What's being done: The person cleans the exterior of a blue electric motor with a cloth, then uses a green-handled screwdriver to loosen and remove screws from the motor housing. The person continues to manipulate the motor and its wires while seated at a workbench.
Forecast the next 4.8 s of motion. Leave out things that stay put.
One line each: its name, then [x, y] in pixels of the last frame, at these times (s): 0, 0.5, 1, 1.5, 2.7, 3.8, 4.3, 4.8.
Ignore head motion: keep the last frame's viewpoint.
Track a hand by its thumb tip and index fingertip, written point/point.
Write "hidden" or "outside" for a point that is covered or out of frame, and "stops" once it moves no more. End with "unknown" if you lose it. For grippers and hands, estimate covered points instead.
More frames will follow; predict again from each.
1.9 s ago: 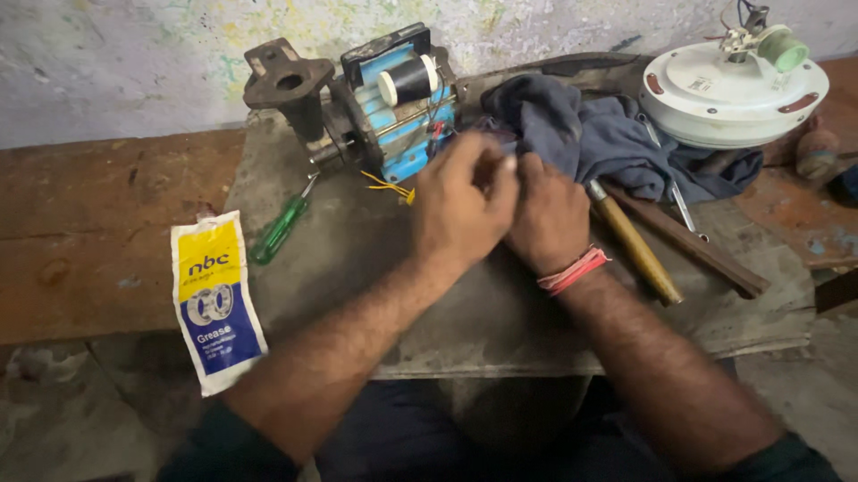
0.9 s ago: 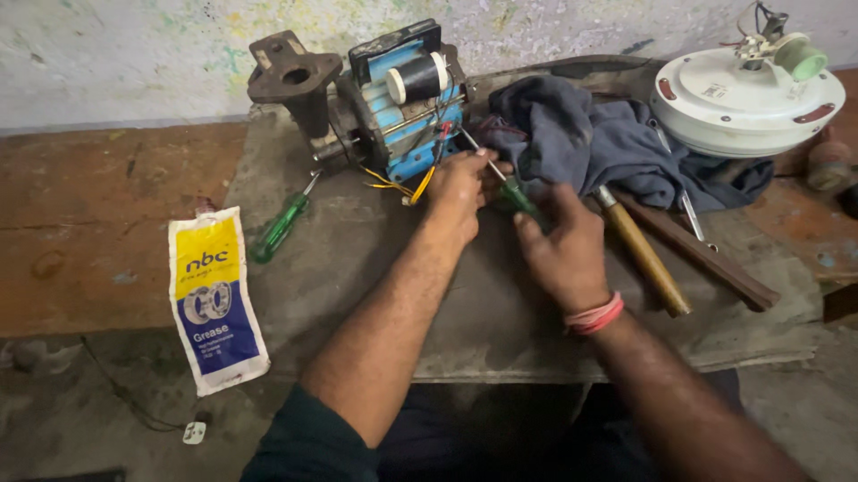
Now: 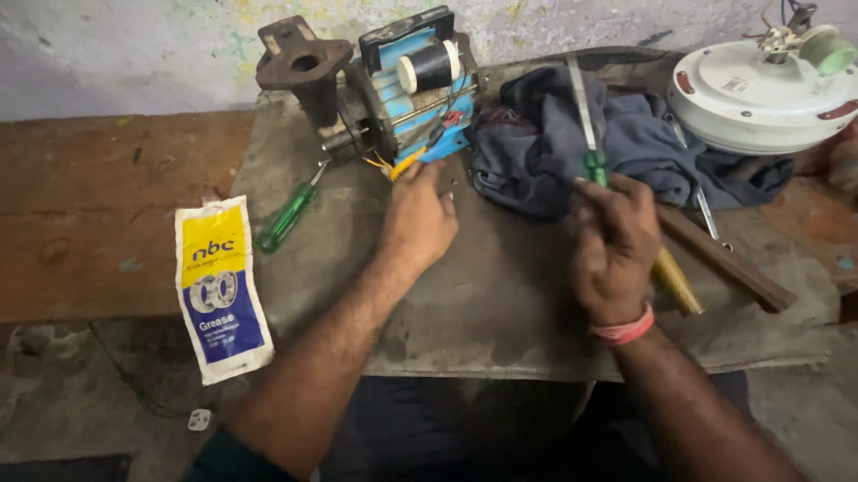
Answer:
long green-handled screwdriver: [594, 158] [587, 85] [658, 30] [537, 161] [596, 87] stops
dark blue-grey cloth: [610, 142] [630, 136] [595, 105] [620, 117] stops
left hand: [450, 194]/[445, 162] [466, 184]/[463, 167] [475, 172]/[470, 162] [483, 173]/[475, 169] [489, 169]/[488, 183] [484, 175]/[477, 185] stops
right hand: [584, 207]/[585, 177] [586, 127]/[582, 93] [644, 71]/[645, 56] [542, 200]/[538, 180] [496, 181]/[506, 180] [481, 122]/[488, 120] stops

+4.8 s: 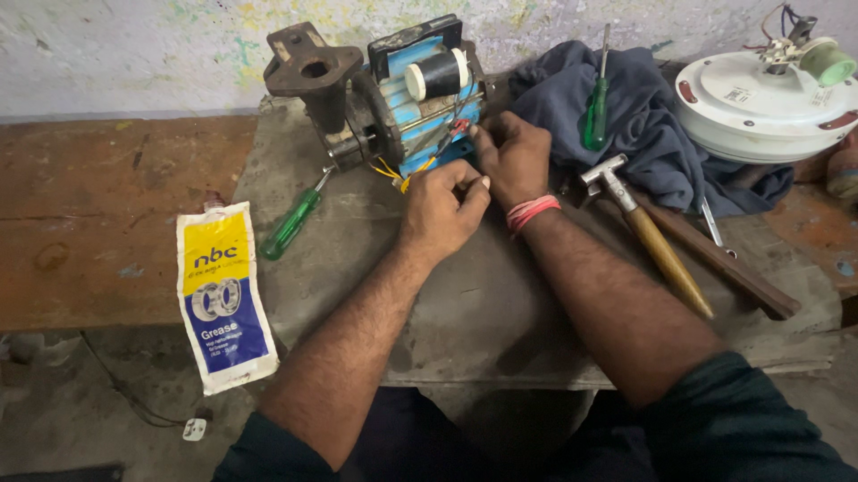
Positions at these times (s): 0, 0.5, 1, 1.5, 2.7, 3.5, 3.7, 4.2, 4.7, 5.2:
left hand: [485, 180]/[476, 191] [480, 177]/[472, 186] [475, 179]/[469, 186] [452, 160]/[450, 153] [441, 157]/[445, 162] [449, 159]/[450, 167] stops
right hand: [475, 127]/[485, 131] [470, 123]/[483, 130] [468, 125]/[478, 132] [468, 171]/[467, 160] [456, 167]/[460, 164] [473, 129]/[481, 129] stops

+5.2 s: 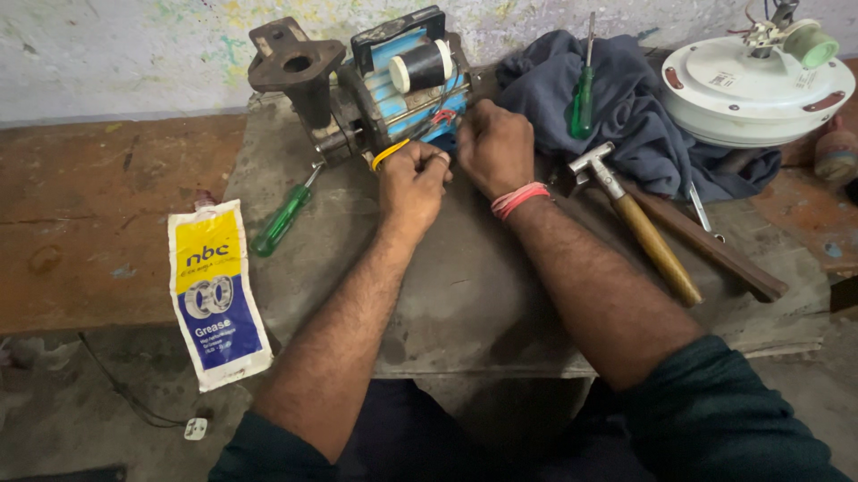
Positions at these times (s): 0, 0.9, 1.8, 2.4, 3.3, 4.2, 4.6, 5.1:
right hand: [461, 118]/[471, 122] [461, 117]/[469, 122] [455, 134]/[455, 133] [455, 150]/[456, 162] [457, 160]/[457, 162] [468, 121]/[473, 123] stops

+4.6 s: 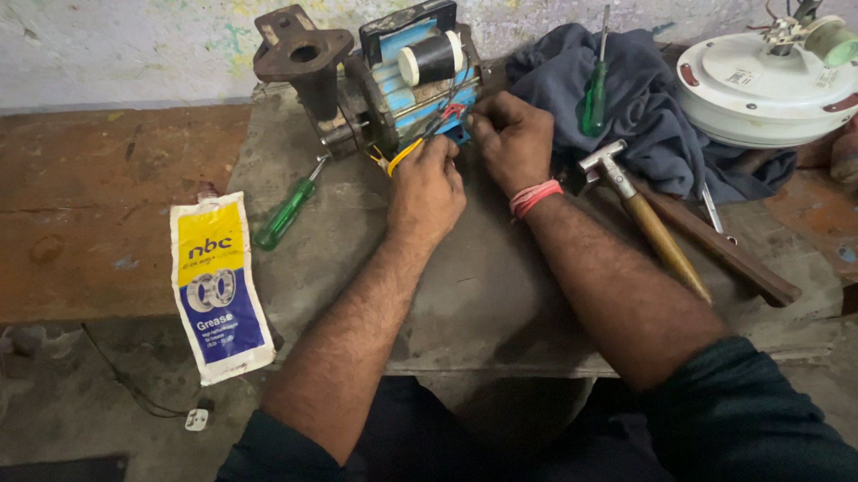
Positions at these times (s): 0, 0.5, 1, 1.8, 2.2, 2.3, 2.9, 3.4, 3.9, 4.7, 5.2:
long green-handled screwdriver: [597, 79] [597, 79] [597, 79] [597, 79] [597, 79] [597, 79] [595, 79] [496, 176] [523, 160] [530, 170] [526, 163]
left hand: [448, 164]/[452, 151] [448, 166]/[452, 152] [448, 171]/[450, 153] [447, 168]/[449, 153] [457, 169]/[458, 154] [461, 170]/[460, 154] [471, 162]/[467, 150] [473, 175]/[477, 149] [488, 133]/[493, 137] [479, 128]/[481, 121] [482, 128]/[483, 122]
right hand: [474, 116]/[478, 114] [470, 112]/[479, 114] [470, 103]/[480, 117] [470, 112]/[480, 111] [512, 91]/[526, 88] [565, 80]/[579, 59] [612, 79]/[627, 48] [508, 196]/[505, 168] [525, 184]/[532, 154] [536, 192]/[523, 166] [531, 182]/[529, 159]

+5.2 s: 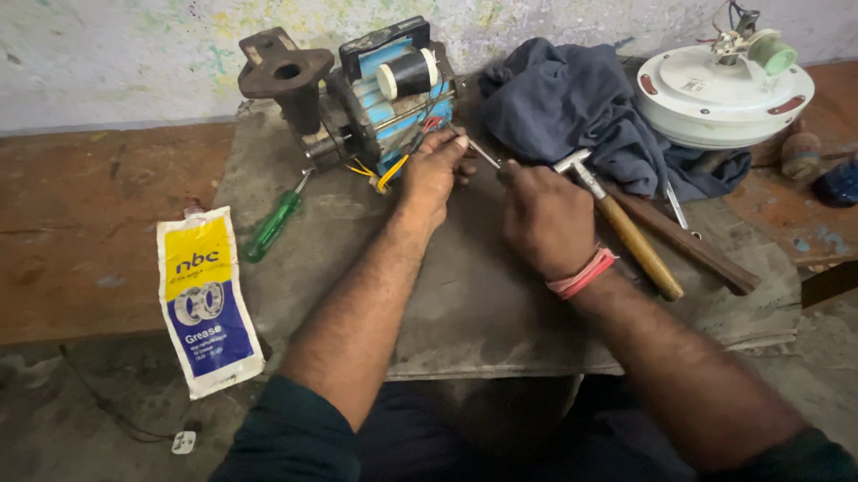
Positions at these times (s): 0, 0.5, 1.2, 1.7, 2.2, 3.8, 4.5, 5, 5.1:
long green-handled screwdriver: [504, 171] [500, 182] [501, 171] [498, 178] [497, 177] [465, 184] [466, 185] [459, 193] [455, 191]
blue electric motor: [395, 99] [395, 99] [395, 99] [409, 111] [405, 111] [396, 104] stops
left hand: [462, 140]/[463, 134] [463, 142]/[464, 132] [478, 141]/[475, 142] [434, 40]/[407, 35] [426, 42]/[399, 36] [434, 32]/outside [454, 205]/[442, 199] [450, 212]/[447, 164] [449, 214]/[444, 166]
right hand: [511, 190]/[508, 168] [503, 203]/[501, 178] [511, 204]/[502, 173] [506, 217]/[496, 176] [500, 187]/[504, 175] [471, 196]/[470, 183] [472, 196]/[479, 186] [467, 198]/[470, 185] [467, 204]/[469, 186]

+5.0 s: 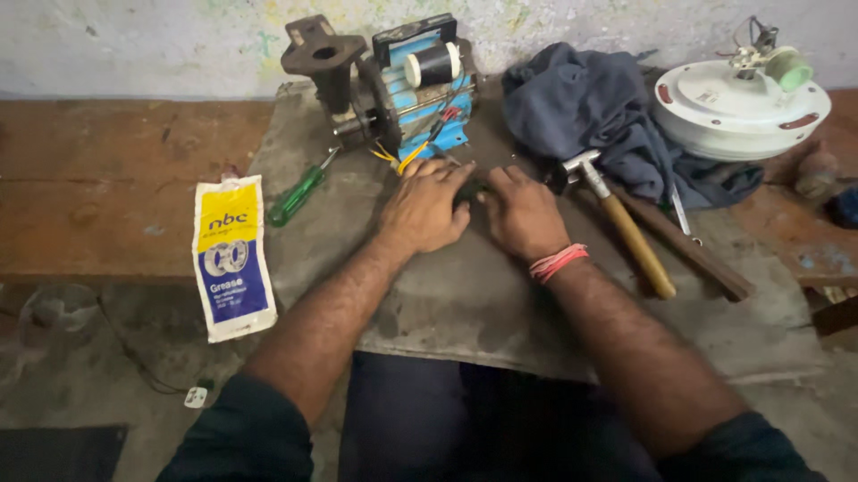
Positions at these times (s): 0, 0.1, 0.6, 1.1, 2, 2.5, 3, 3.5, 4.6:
long green-handled screwdriver: [477, 190] [473, 188] [473, 187] [471, 192] [478, 200] [486, 190] [535, 214] stops
left hand: [467, 208]/[469, 162] [466, 210]/[465, 163] [464, 215]/[463, 169] [460, 209]/[459, 169] [360, 90]/[356, 59] [361, 79]/[350, 54] [364, 75]/[352, 46] [363, 76]/[350, 49] [364, 84]/[352, 53]
right hand: [485, 196]/[489, 183] [484, 201]/[488, 184] [483, 213]/[481, 189] [476, 204]/[482, 191] [468, 204]/[489, 206] [471, 183]/[495, 185] [559, 198]/[579, 179] [536, 160]/[555, 131] [493, 92]/[494, 84]

